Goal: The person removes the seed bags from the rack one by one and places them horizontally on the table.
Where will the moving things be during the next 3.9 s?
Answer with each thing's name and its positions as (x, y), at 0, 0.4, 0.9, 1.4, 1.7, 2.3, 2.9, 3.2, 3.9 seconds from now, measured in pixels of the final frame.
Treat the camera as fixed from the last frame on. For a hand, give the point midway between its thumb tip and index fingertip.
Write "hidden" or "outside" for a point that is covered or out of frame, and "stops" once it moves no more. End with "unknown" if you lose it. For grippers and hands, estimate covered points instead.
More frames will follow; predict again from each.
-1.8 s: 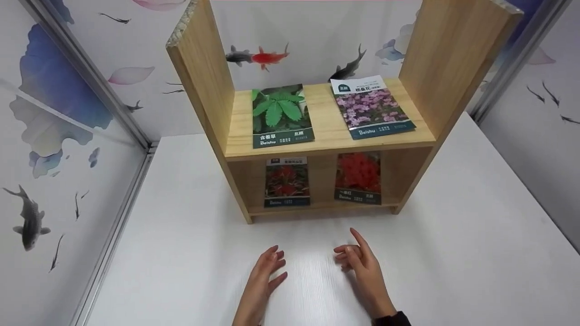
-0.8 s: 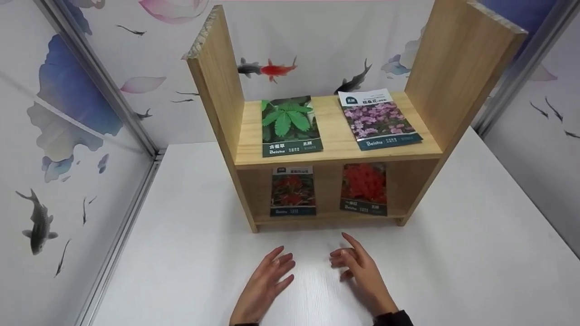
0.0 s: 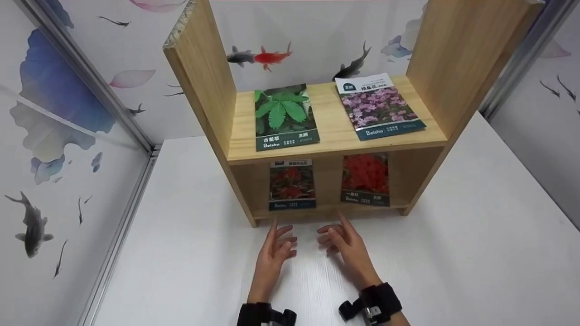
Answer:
seed bag with white header, red flowers and green leaves: (292, 184) (292, 184) (292, 184) (293, 182) (294, 183) (291, 190) (290, 193) (290, 195) (287, 210)
left hand: (288, 230) (281, 220) (280, 215) (284, 213) (284, 212) (274, 216) (270, 220) (273, 218) (268, 229)
right hand: (338, 219) (330, 215) (325, 210) (320, 207) (321, 207) (321, 211) (321, 215) (322, 213) (316, 227)

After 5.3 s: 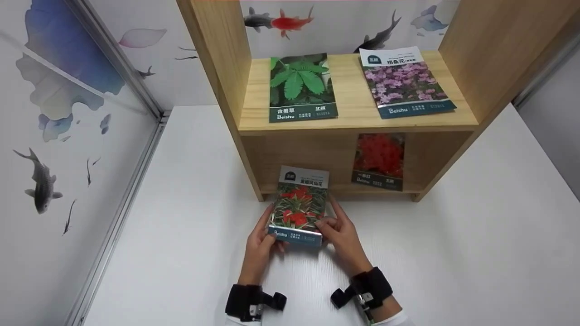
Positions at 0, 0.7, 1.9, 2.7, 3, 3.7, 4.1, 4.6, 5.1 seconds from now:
seed bag with white header, red flowers and green leaves: (299, 206) (292, 218) (280, 229) (270, 228) (266, 228) (248, 230) (242, 231) (238, 234) (239, 236)
left hand: (277, 220) (272, 218) (263, 222) (251, 222) (247, 223) (231, 226) (224, 228) (223, 233) (224, 234)
right hand: (328, 209) (321, 214) (308, 226) (299, 225) (292, 227) (274, 229) (266, 230) (263, 233) (262, 234)

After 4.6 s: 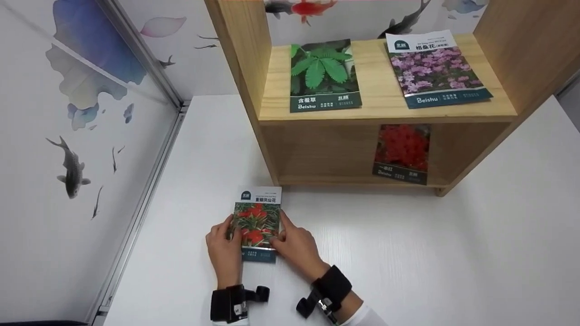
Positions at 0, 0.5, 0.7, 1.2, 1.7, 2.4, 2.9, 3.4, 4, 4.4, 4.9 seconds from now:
left hand: (241, 222) (242, 223) (243, 224) (241, 225) (238, 216) (258, 217) (295, 212) (315, 200) (341, 188) (354, 180) (363, 168)
right hand: (280, 223) (280, 224) (280, 225) (278, 224) (292, 211) (327, 205) (367, 203) (420, 198) (438, 193) (439, 185) (436, 181)

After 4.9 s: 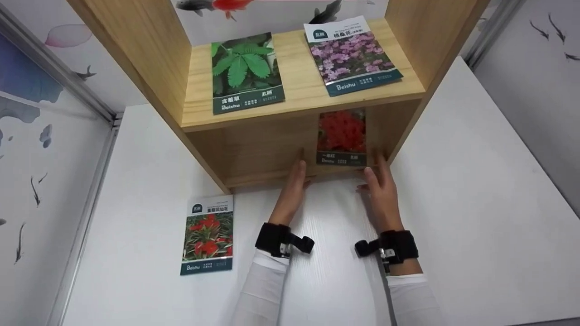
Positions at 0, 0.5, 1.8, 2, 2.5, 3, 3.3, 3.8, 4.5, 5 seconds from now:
glossy seed bag with dense red flowers: (343, 136) (342, 137) (338, 140) (337, 141) (332, 148) (329, 156) (324, 163) (319, 172) (304, 188) (294, 199)
left hand: (306, 159) (312, 152) (321, 154) (318, 157) (308, 163) (302, 168) (297, 170) (295, 184) (284, 197) (272, 208)
right hand: (374, 161) (371, 148) (359, 152) (358, 152) (358, 160) (355, 170) (352, 176) (348, 183) (334, 199) (320, 209)

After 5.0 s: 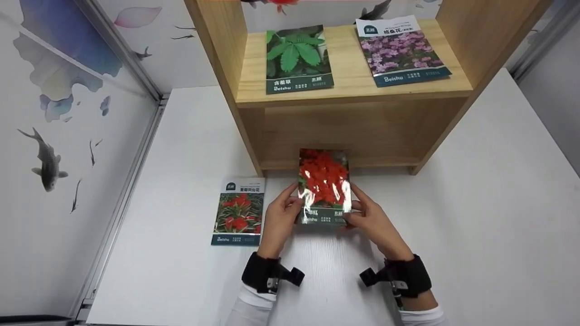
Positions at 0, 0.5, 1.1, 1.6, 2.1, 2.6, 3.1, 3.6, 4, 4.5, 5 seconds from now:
glossy seed bag with dense red flowers: (324, 187) (314, 196) (303, 205) (296, 210) stops
left hand: (303, 192) (296, 200) (286, 210) (281, 214) (278, 215) (279, 217) (281, 218) (283, 215) (283, 212) (293, 205) (314, 192)
right hand: (350, 199) (341, 206) (329, 213) (322, 217) (318, 219) (315, 220) (315, 221) (315, 222) (314, 218) (325, 214) (360, 193)

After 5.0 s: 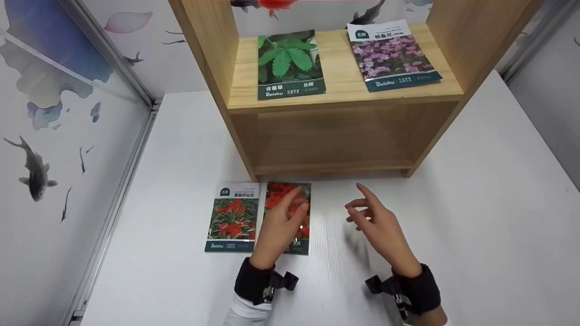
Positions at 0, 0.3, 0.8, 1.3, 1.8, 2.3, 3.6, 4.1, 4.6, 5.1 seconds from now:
seed bag with pink flowers: (392, 55) (392, 55) (392, 55) (392, 55) (392, 55) (392, 55) (386, 53) (388, 57) (388, 66) (388, 69)
left hand: (309, 197) (311, 186) (337, 169) (365, 134) (370, 114) (375, 93) (374, 80) (369, 94) (363, 95) (366, 100)
right hand: (354, 197) (387, 180) (433, 147) (443, 117) (446, 102) (447, 83) (412, 80) (410, 94) (420, 95) (420, 102)

